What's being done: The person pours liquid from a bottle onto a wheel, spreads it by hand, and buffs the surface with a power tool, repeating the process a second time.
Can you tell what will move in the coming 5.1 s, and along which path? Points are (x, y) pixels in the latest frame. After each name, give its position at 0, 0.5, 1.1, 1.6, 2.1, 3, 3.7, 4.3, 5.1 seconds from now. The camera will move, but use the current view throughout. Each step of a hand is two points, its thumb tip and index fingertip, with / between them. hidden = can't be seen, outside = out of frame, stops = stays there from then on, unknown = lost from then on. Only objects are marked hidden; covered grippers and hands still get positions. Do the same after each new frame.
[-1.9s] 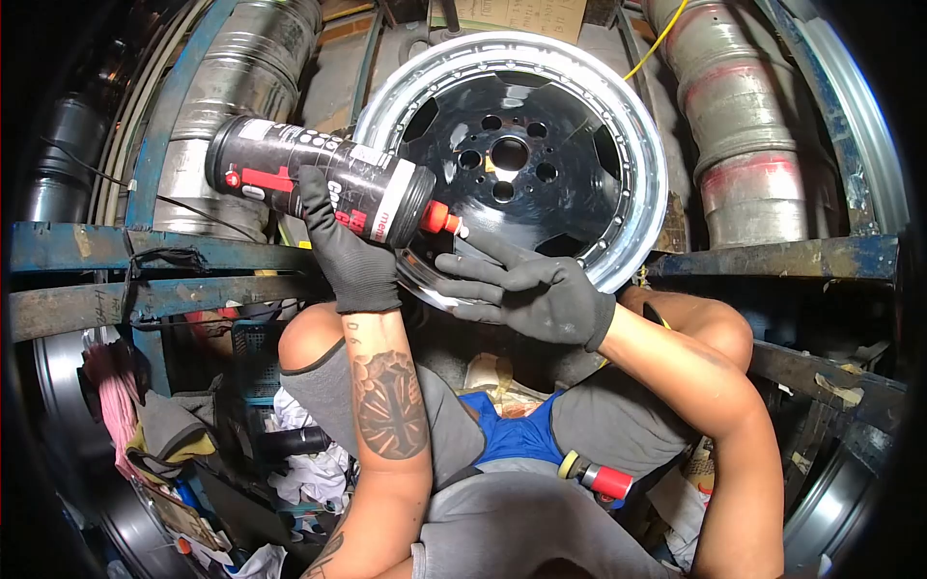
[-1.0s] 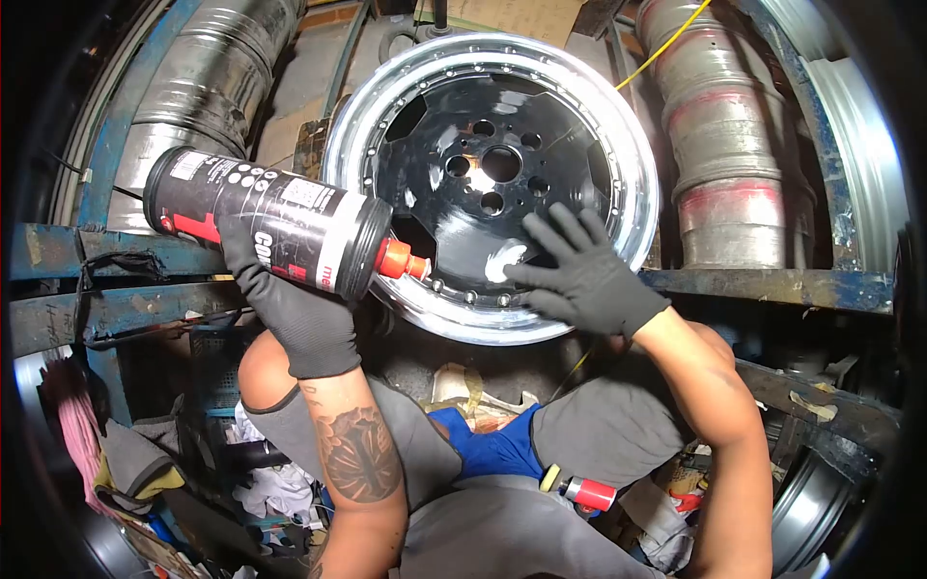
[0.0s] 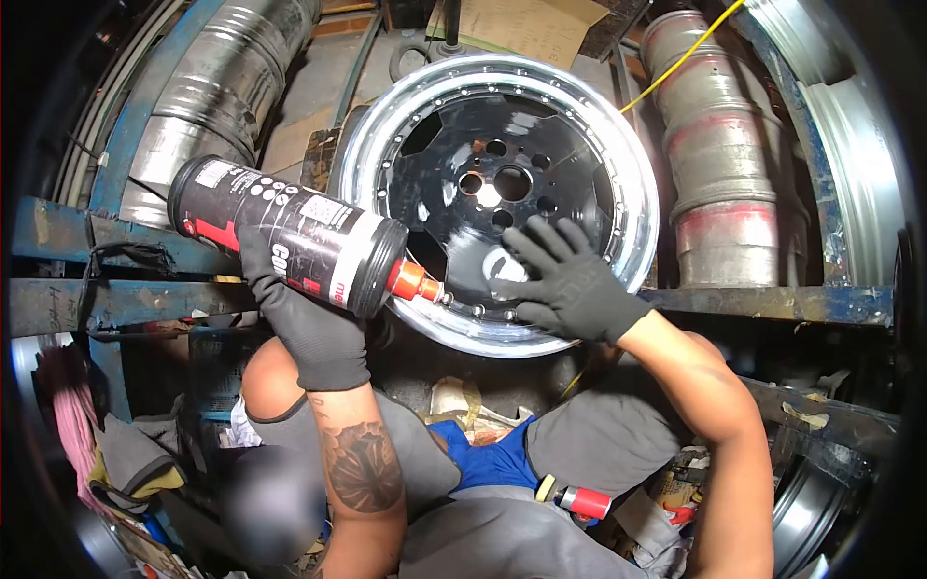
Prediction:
black polishing compound bottle with red nozzle: (294, 237) (291, 241) (297, 238) (301, 237) (301, 231) (308, 232) (301, 233) (308, 232) (214, 578)
left hand: (242, 239)/(276, 200) (238, 247)/(266, 209) (248, 237)/(277, 204) (255, 237)/(287, 202) (258, 232)/(289, 196) (261, 235)/(297, 197) (259, 235)/(287, 200) (261, 248)/(298, 204) (266, 427)/(248, 420)
right hand: (521, 313)/(499, 282) (515, 285)/(490, 252) (505, 312)/(475, 281) (490, 269)/(467, 238) (536, 304)/(509, 279) (515, 319)/(488, 298) (490, 298)/(461, 272) (513, 342)/(465, 299) (505, 304)/(469, 282)

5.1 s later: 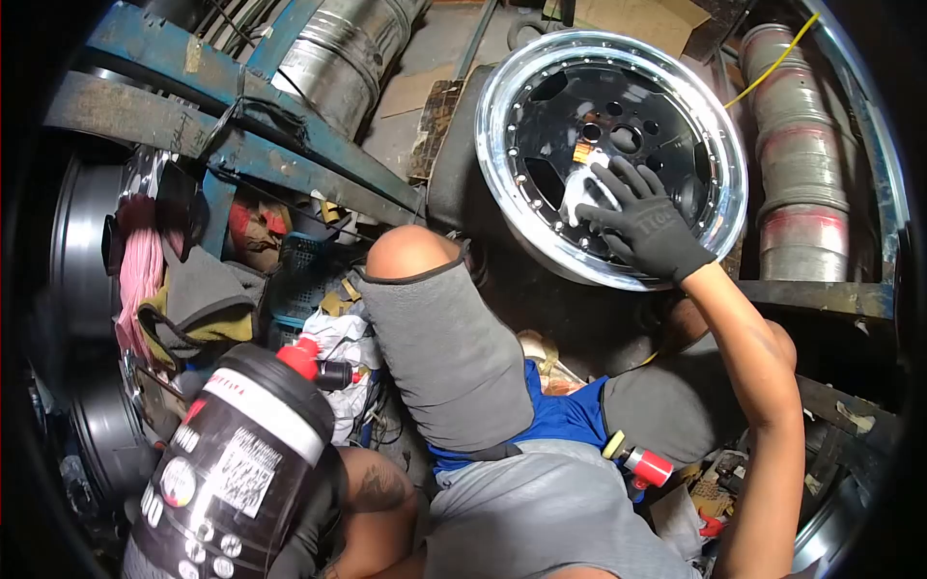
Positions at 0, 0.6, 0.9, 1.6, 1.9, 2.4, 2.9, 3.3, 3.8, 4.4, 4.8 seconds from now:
black polishing compound bottle with red nozzle: (232, 470) (338, 332) (329, 286) stops
red mini air polisher with yellow pad: (645, 463) (645, 463) (645, 463) (639, 473) (639, 493) (591, 426) (661, 318) (666, 306) (669, 307) (668, 222) (667, 222)
left hand: (350, 323)/(329, 319) (349, 342)/(319, 334) (308, 313)/(293, 323) (634, 467)/(652, 456) (640, 493)/(669, 490) (619, 421)/(642, 411) (650, 303)/(663, 215) (662, 241)/(668, 251) (666, 240)/(672, 248) (670, 251)/(645, 223) (676, 271)/(643, 216)
right hand: (613, 236)/(585, 208) (639, 254)/(612, 235) (618, 244)/(586, 230) (696, 369)/(694, 317) (692, 404)/(683, 362) (640, 405)/(631, 358) (646, 359)/(664, 321) (644, 334)/(660, 318) (647, 329)/(659, 322) (663, 247)/(667, 244) (660, 244)/(666, 240)

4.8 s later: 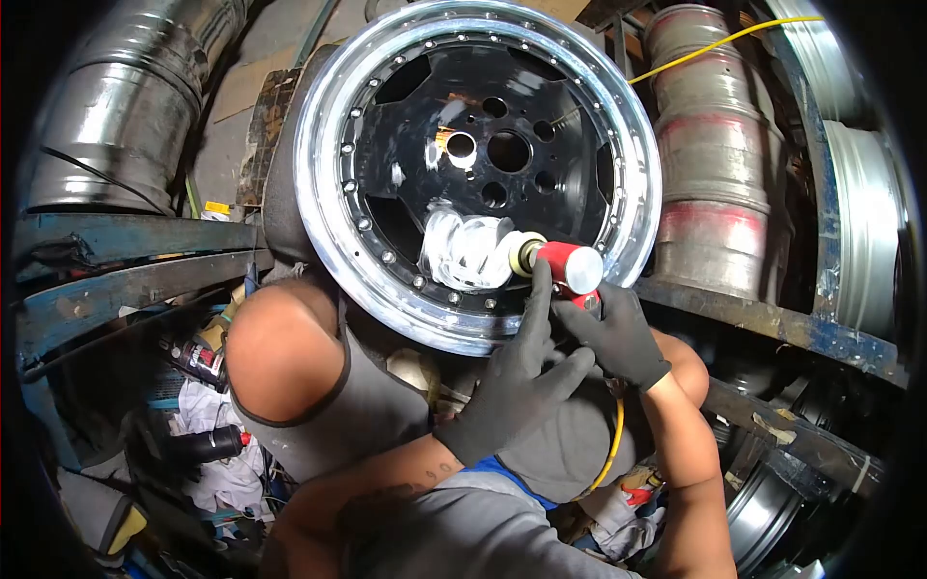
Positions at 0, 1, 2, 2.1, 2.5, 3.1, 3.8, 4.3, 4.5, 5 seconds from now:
red mini air polisher with yellow pad: (563, 265) (556, 262) (551, 271) (549, 273) (545, 276) (542, 281) (539, 291) (538, 295) (535, 299) (536, 309)
left hand: (581, 358)/(533, 270) (572, 378)/(539, 283) (568, 390)/(531, 288) (567, 394)/(531, 288) (566, 401)/(524, 293) (568, 416)/(526, 295) (573, 419)/(531, 307) (573, 424)/(523, 309) (573, 428)/(520, 309) (569, 440)/(519, 326)
right hand: (557, 309)/(563, 292) (549, 310)/(557, 293) (547, 318)/(557, 303) (546, 319)/(555, 303) (543, 325)/(553, 304) (541, 330)/(552, 306) (540, 336)/(551, 311) (539, 340)/(549, 313) (539, 343)/(548, 318) (538, 352)/(551, 327)

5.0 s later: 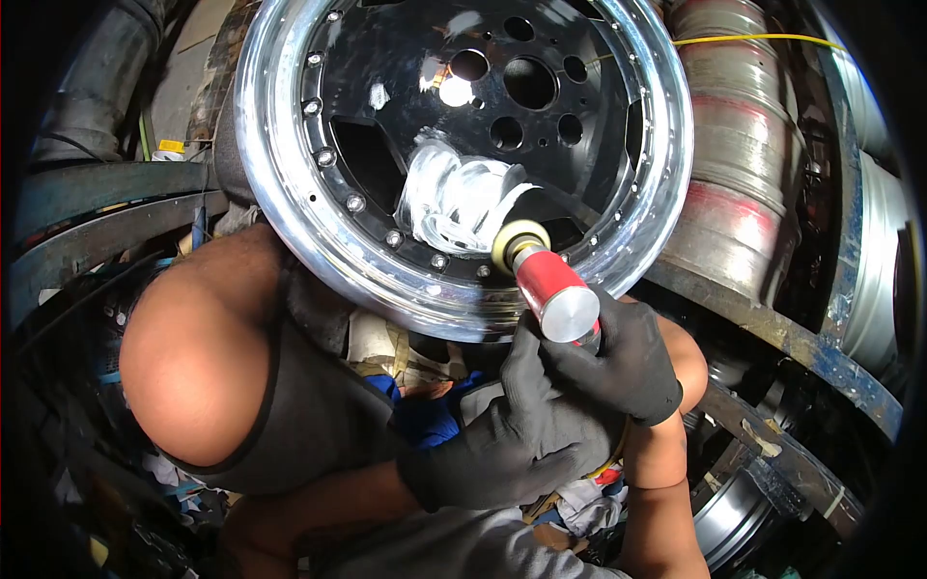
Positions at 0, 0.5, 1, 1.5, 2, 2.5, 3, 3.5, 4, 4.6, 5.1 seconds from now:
red mini air polisher with yellow pad: (553, 292) (550, 294) (544, 292) (557, 287) (560, 285) (666, 239) (662, 244) (653, 239) (547, 282) (531, 295) (533, 293)
left hand: (575, 456)/(531, 314) (586, 466)/(559, 337) (547, 352)/(546, 317) (597, 461)/(568, 327) (584, 444)/(544, 317) (572, 398)/(574, 375) (572, 392)/(575, 372) (569, 395)/(556, 381) (561, 380)/(545, 359) (565, 382)/(537, 362) (570, 381)/(544, 363)
right hand: (545, 345)/(563, 313) (547, 346)/(562, 312) (546, 351)/(556, 304) (545, 344)/(559, 317) (552, 344)/(553, 308) (663, 265)/(596, 262) (646, 272)/(592, 258) (635, 268)/(586, 258) (533, 342)/(537, 309) (525, 350)/(539, 312) (528, 350)/(541, 314)

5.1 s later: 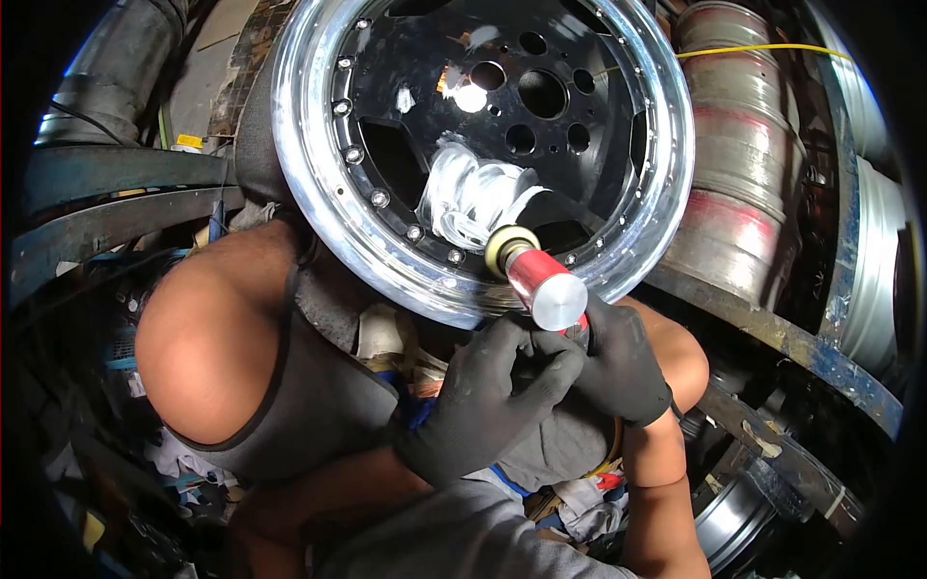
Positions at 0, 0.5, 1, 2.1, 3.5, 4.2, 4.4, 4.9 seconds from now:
red mini air polisher with yellow pad: (543, 285) (547, 281) (549, 281) (561, 261) (558, 261) (558, 266) (555, 268) (570, 258)
left hand: (576, 366)/(552, 351) (579, 363)/(554, 341) (581, 361)/(553, 344) (580, 348)/(559, 331) (583, 282)/(576, 291) (588, 282)/(585, 304) (583, 293)/(578, 309) (594, 299)/(579, 302)
right hand: (538, 338)/(550, 306) (539, 336)/(548, 296) (540, 337)/(553, 300) (545, 320)/(553, 280) (556, 321)/(564, 295) (562, 321)/(573, 295) (558, 321)/(569, 294) (570, 312)/(573, 284)

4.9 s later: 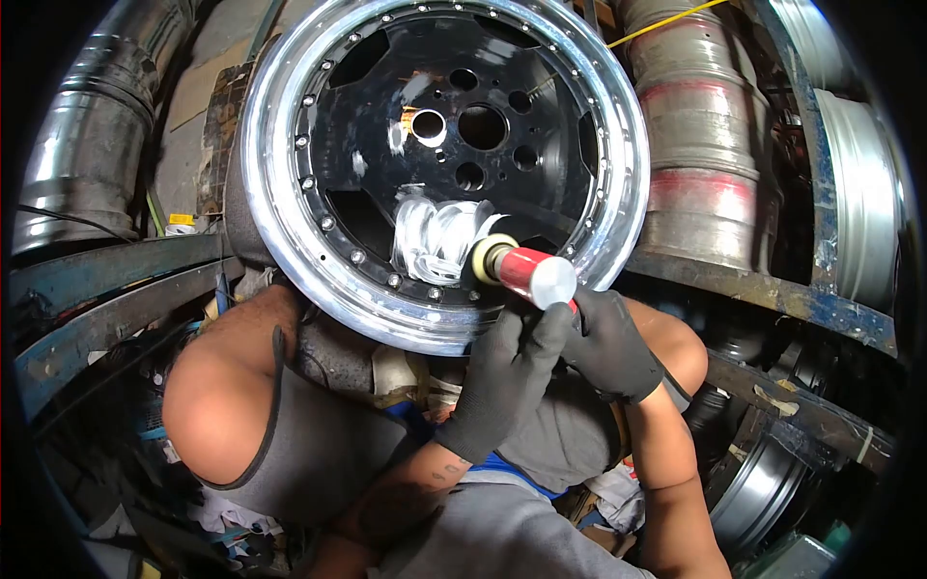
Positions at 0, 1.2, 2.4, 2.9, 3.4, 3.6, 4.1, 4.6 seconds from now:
red mini air polisher with yellow pad: (533, 275) (542, 248) (533, 237) (531, 240) (529, 248) (532, 252) (527, 265) (522, 278)
left hand: (557, 309)/(552, 312) (566, 285)/(558, 292) (551, 281)/(545, 272) (548, 282)/(548, 274) (546, 293)/(546, 282) (549, 299)/(547, 286) (548, 308)/(552, 300) (549, 317)/(551, 318)
right hand: (541, 324)/(543, 297) (543, 297)/(544, 276) (537, 286)/(544, 261) (538, 292)/(542, 265) (540, 303)/(541, 276) (539, 305)/(540, 279) (535, 319)/(542, 290) (531, 329)/(536, 295)

